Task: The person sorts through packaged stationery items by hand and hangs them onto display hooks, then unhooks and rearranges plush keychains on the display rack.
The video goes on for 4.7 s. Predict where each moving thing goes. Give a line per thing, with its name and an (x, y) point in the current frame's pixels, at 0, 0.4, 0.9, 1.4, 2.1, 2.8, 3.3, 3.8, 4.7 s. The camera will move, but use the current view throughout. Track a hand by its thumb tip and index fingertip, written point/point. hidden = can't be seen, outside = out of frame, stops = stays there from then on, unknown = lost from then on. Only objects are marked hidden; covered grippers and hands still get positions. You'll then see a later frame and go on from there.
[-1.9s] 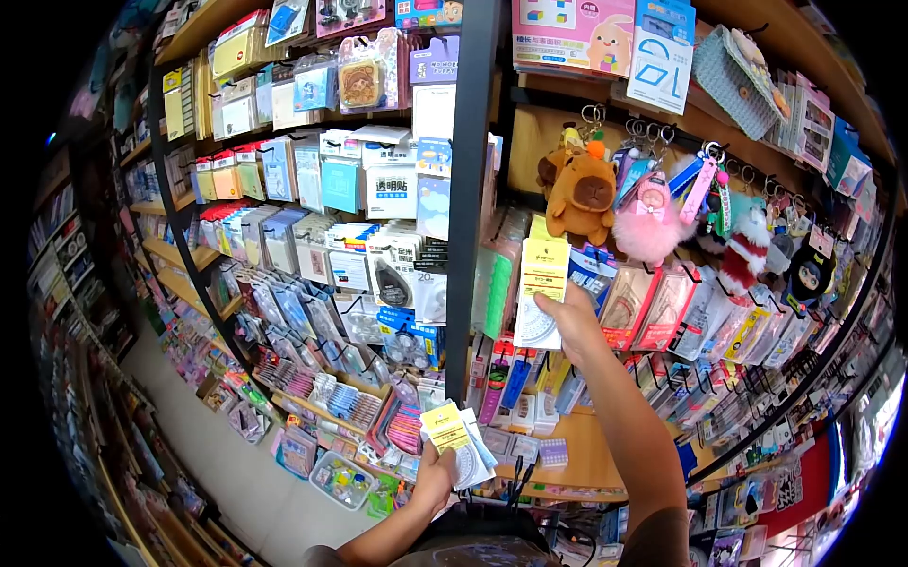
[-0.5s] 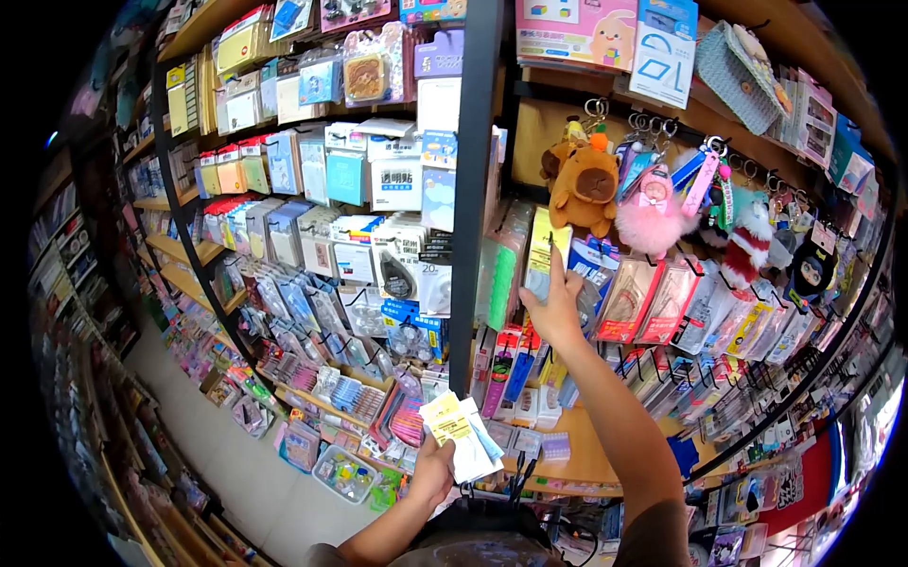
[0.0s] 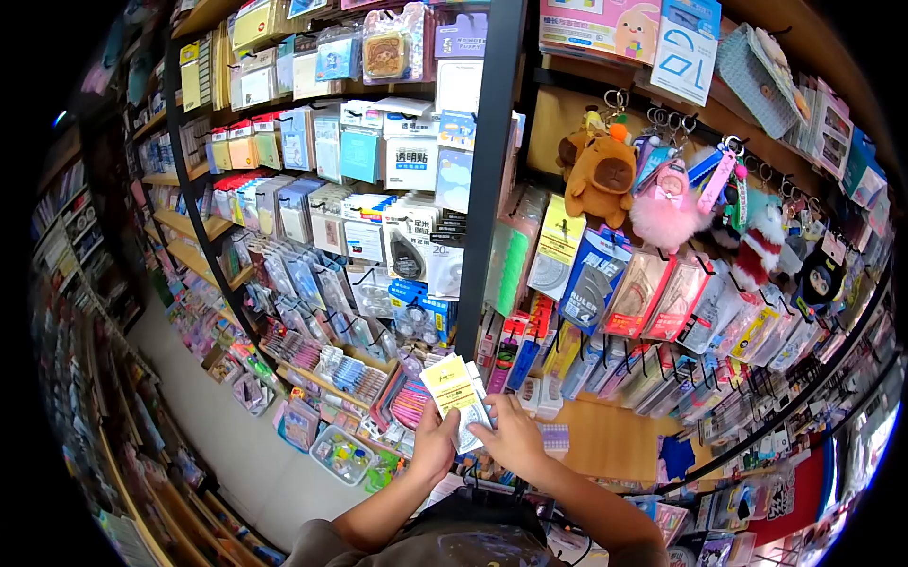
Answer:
yellow protractor pack: (457, 400) (468, 408) (484, 412) (560, 299) (557, 255) stops
blue and white protractor packs: (478, 388) (435, 408) (446, 406) (463, 427) (462, 425) (487, 419) (487, 420) (520, 366) (555, 261)
left hand: (456, 411)/(453, 395) (451, 410)/(459, 400) (461, 422)/(460, 409) (460, 433)/(457, 418) (459, 431)/(456, 416) (478, 417)/(479, 397) (476, 417)/(479, 398) (461, 408)/(460, 388) (449, 421)/(453, 411)
right hand: (472, 428)/(488, 404) (481, 434)/(492, 418) (494, 432)/(500, 421) (563, 327)/(572, 317) (560, 295)/(580, 285) (489, 403)/(494, 393) (493, 396)/(493, 392) (534, 338)/(535, 341) (572, 259)/(592, 244)

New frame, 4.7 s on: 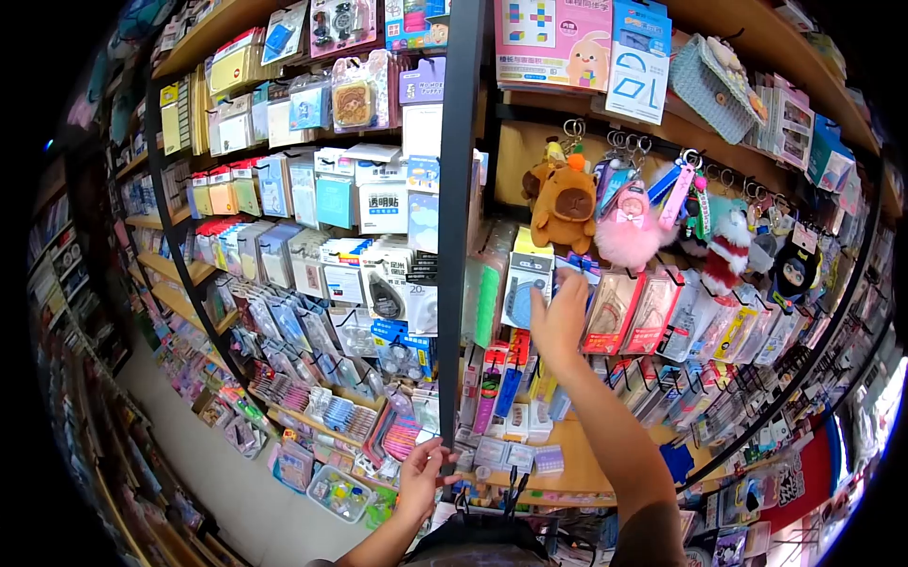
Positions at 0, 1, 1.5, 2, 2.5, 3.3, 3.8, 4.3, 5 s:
left hand: (438, 451)/(442, 441) (461, 464)/(466, 458) (474, 471)/(479, 465) (474, 475)/(479, 471) (454, 477)/(460, 473) (436, 471)/(443, 466) stops
right hand: (541, 288)/(559, 272) (547, 351)/(554, 336) (556, 391)/(559, 383) (556, 342)/(549, 342) (535, 252)/(520, 259) (530, 251)/(524, 254) stops

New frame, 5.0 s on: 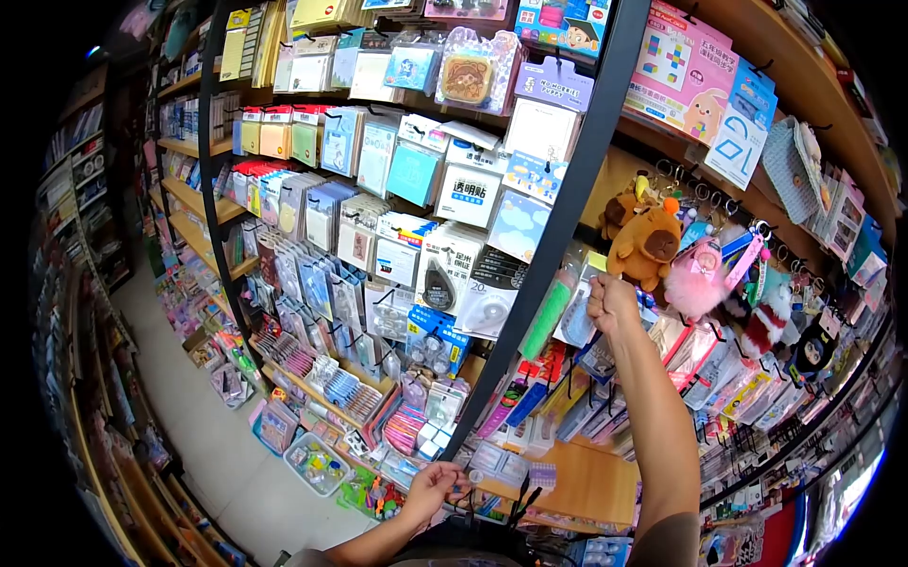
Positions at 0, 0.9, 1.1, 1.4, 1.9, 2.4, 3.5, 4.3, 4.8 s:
left hand: (454, 474)/(461, 471) (458, 475)/(463, 472) (465, 478)/(471, 475) (455, 477)/(461, 475) (482, 482)/(486, 483) unknown
right hand: (598, 275)/(595, 279) (591, 333)/(581, 336) (574, 334)/(569, 329) (594, 373)/(591, 372) (579, 466)/(570, 473) outside outside (587, 539)/(582, 544) (633, 553)/(631, 556)

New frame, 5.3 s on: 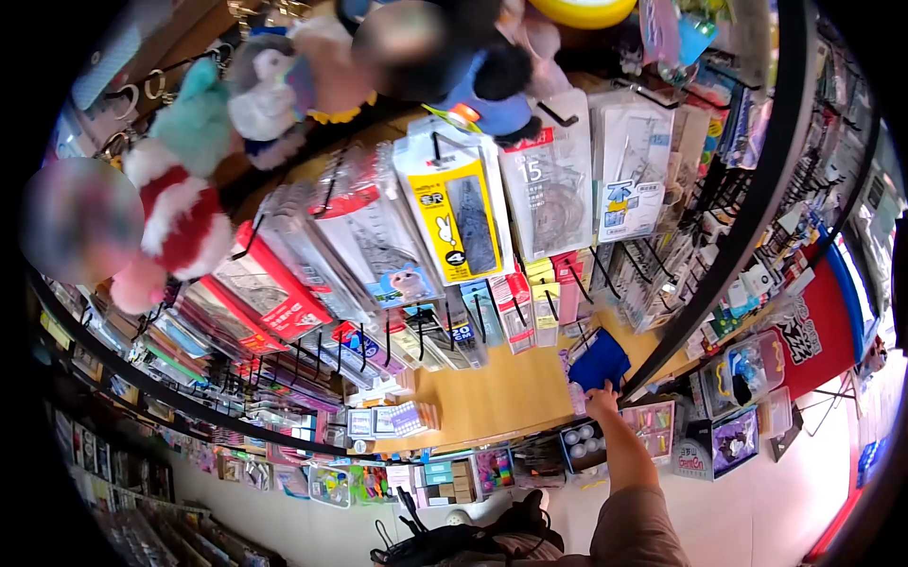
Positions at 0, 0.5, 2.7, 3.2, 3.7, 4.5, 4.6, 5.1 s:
blue cloth: (599, 363) (613, 339) hidden hidden hidden (668, 545) (801, 544) outside
brown capybara plush keychains: hidden hidden hidden hidden (146, 333) (499, 501) (517, 544) (553, 543)
right hand: (587, 400)/(588, 395) (607, 362)/(611, 355) unknown

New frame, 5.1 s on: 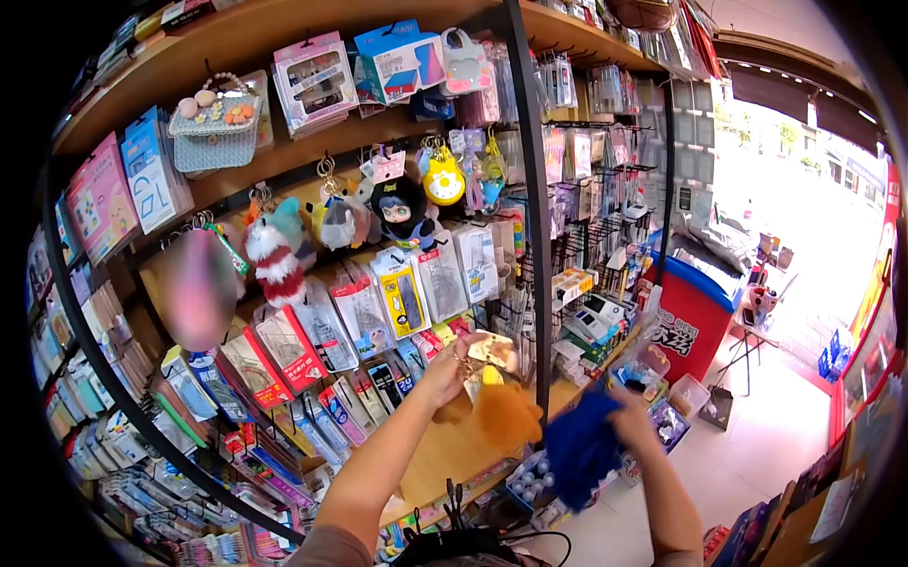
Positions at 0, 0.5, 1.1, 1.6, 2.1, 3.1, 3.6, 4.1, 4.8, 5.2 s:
blue cloth: (583, 448) (566, 472) (626, 346) (584, 330) (607, 347) (512, 482) (485, 384) (730, 282) (757, 354) (524, 394)
brown capybara plush keychains: (504, 412) (461, 416) (503, 422) (467, 437) (444, 407) (461, 369) (439, 400) (431, 427) (397, 429) (352, 418)
left hand: (461, 340)/(482, 338) (459, 346)/(480, 353) (496, 382)/(495, 380) (474, 376)/(466, 383) (431, 367)/(438, 367) (431, 327)/(439, 325) (425, 340)/(435, 339) (382, 363)/(410, 359) (313, 363)/(378, 319) (293, 354)/(343, 308)
right hand: (610, 416)/(602, 393) (565, 443)/(550, 434) (599, 387)/(596, 364) (586, 347)/(590, 326) (635, 345)/(647, 319) (515, 451)/(512, 452) (539, 437)/(534, 432) (692, 350)/(720, 336) (687, 359)/(722, 348) (548, 383)/(534, 361)

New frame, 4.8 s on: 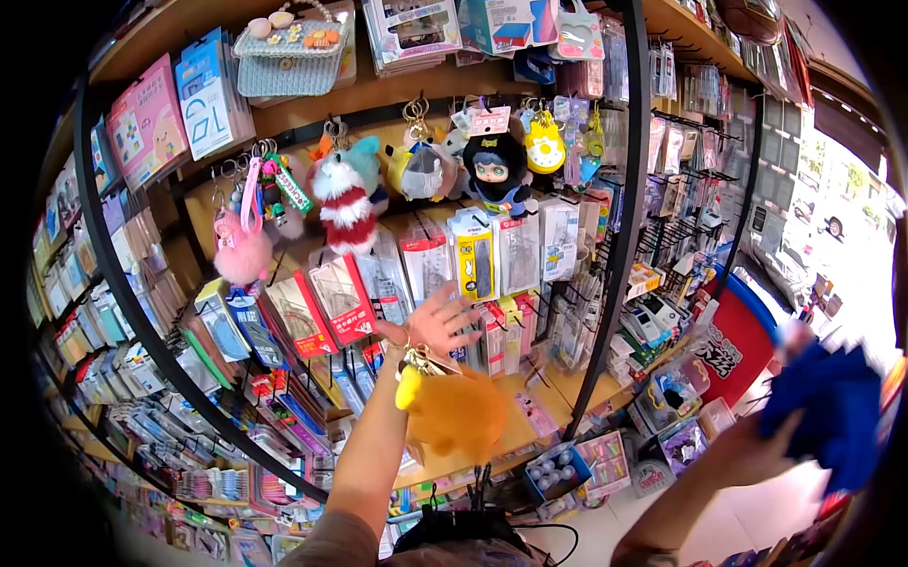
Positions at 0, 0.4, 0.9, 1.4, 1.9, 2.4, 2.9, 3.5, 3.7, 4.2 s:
blue cloth: (826, 411) (594, 395) (543, 461) (424, 394) (823, 321) (656, 274) (598, 420) (583, 435) (767, 301) (605, 387)
brown capybara plush keychains: (454, 411) (404, 389) (409, 381) (451, 361) (427, 386) (442, 401) (479, 394) (492, 381) stops
left hand: (373, 325)/(454, 286) (349, 310)/(414, 266) (347, 298)/(419, 258) (363, 307)/(430, 272) (366, 307)/(429, 273) (398, 317)/(444, 291) (457, 334)/(461, 339) (458, 332)/(464, 333) (463, 335)/(467, 335) (460, 335)/(473, 338)
right hand: (767, 399)/(797, 396) (622, 389)/(612, 362) (536, 443)/(525, 436) (563, 400)/(568, 376) (772, 351)/(793, 340) (701, 348)/(708, 314) (625, 407)/(603, 382) (595, 423)/(578, 411) (735, 381)/(745, 370) (636, 405)/(638, 376)

